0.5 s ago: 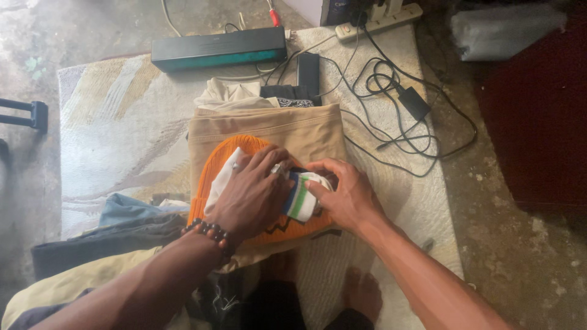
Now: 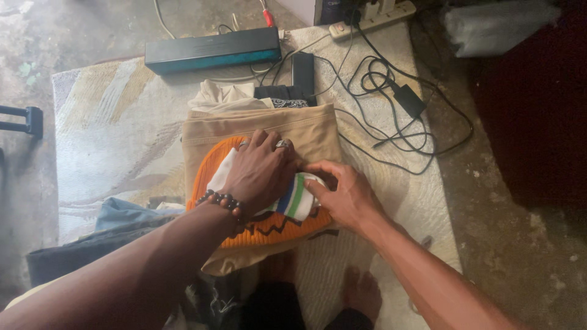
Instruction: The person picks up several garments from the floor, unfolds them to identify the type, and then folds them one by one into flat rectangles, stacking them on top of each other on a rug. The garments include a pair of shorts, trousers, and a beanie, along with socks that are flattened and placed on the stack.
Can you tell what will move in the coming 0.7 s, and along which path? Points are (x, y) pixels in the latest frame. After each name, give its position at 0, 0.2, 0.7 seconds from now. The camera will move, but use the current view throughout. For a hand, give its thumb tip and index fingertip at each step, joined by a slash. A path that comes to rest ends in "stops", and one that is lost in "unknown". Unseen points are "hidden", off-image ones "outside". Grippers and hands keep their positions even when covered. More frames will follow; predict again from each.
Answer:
right hand: (305, 183)/(308, 169) (305, 180)/(307, 169) (318, 167)/(320, 157)

